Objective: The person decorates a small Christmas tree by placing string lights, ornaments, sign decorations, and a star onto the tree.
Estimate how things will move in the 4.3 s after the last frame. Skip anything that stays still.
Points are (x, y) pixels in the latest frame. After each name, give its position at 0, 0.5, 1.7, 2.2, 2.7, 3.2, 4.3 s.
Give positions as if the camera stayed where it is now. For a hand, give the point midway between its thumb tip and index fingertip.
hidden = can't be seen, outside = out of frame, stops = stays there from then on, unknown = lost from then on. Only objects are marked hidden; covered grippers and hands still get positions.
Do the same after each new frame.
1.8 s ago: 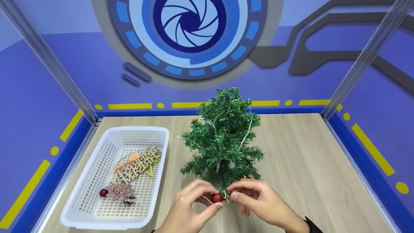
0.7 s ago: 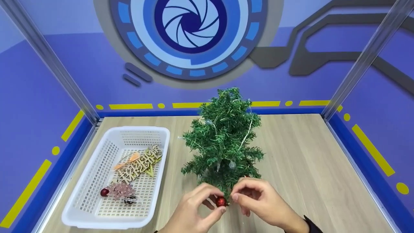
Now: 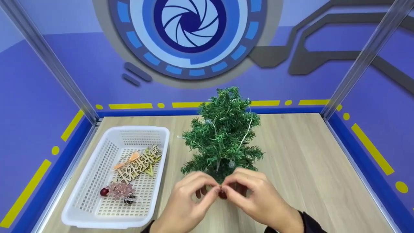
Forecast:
small red bauble: (223, 194) (214, 173) (215, 170) stops
left hand: (222, 191) (212, 168) (211, 162) (198, 168) (133, 165) (111, 185) (112, 191)
right hand: (226, 190) (222, 171) (222, 164) (241, 169) (268, 158) (273, 163) (271, 166)

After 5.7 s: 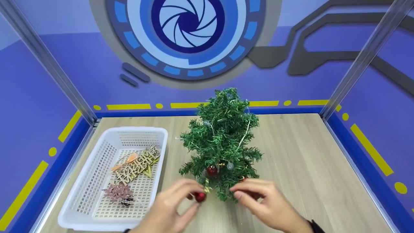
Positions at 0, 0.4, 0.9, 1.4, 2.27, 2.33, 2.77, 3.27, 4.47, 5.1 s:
small red bauble: (200, 197) (216, 204) (216, 204) (216, 207) (218, 209) (218, 209) hidden hidden (219, 152) (219, 153)
left hand: (206, 199) (221, 207) (220, 207) (221, 210) (223, 211) (222, 210) (224, 210) (227, 197) (213, 144) (214, 145)
right hand: (237, 194) (228, 200) (227, 202) (232, 199) (234, 197) (234, 197) (233, 201) (229, 195) (226, 145) (228, 143)

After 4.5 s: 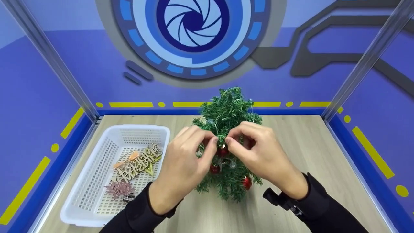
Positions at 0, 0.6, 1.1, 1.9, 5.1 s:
small red bauble: (223, 151) (226, 150) (200, 123) stops
left hand: (218, 143) (218, 144) (207, 166) (197, 187) (207, 191)
right hand: (230, 144) (231, 142) (262, 141) (264, 160) (240, 173)

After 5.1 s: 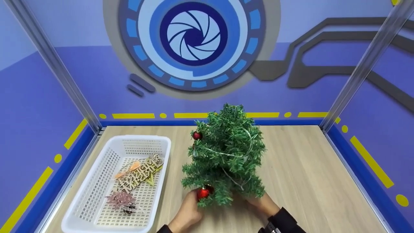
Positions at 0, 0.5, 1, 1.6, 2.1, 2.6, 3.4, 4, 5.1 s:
pine cone ornament: (129, 208) (129, 208) (129, 208) (129, 208) (129, 208) (129, 208) (129, 208) (129, 208) (137, 203)
left hand: (207, 202) (217, 214) (219, 212) (214, 209) (214, 205) (212, 201) (191, 206) (138, 192) (138, 208)

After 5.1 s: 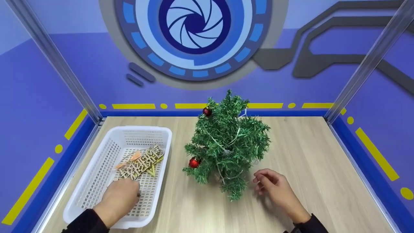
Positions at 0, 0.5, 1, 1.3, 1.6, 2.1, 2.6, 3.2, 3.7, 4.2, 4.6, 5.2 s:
pine cone ornament: (138, 194) (140, 192) (142, 190) (155, 171) (173, 173) (215, 194) (221, 197) (233, 192) (230, 198) (226, 190) (224, 177) (224, 173)
left hand: (139, 199) (139, 198) (148, 193) (164, 173) (182, 176) (223, 198) (227, 201) (233, 198) (230, 196) (225, 185) (222, 175) (222, 167)
right hand: (258, 178) (258, 177) (262, 175) (266, 174) (261, 176) (235, 197) (241, 193) (241, 189) (234, 191) (230, 185) (232, 175) (233, 168)

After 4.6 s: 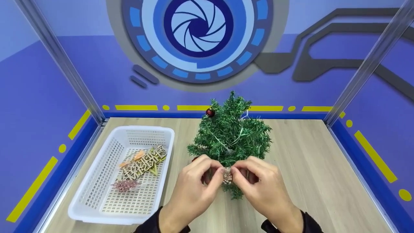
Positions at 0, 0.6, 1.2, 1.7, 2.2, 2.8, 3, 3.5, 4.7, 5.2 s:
pink glitter ornament: (125, 185) (125, 185) (125, 185) (125, 185) (125, 185) (125, 185) (125, 185) (127, 184) (130, 175) (156, 153)
left hand: (225, 173) (225, 166) (225, 163) (223, 164) (221, 169) (175, 149) (157, 146) (130, 178) (130, 176) (148, 154)
right hand: (235, 173) (235, 167) (234, 167) (230, 170) (236, 176) (267, 167) (274, 162) (277, 165) (278, 167) (279, 173)

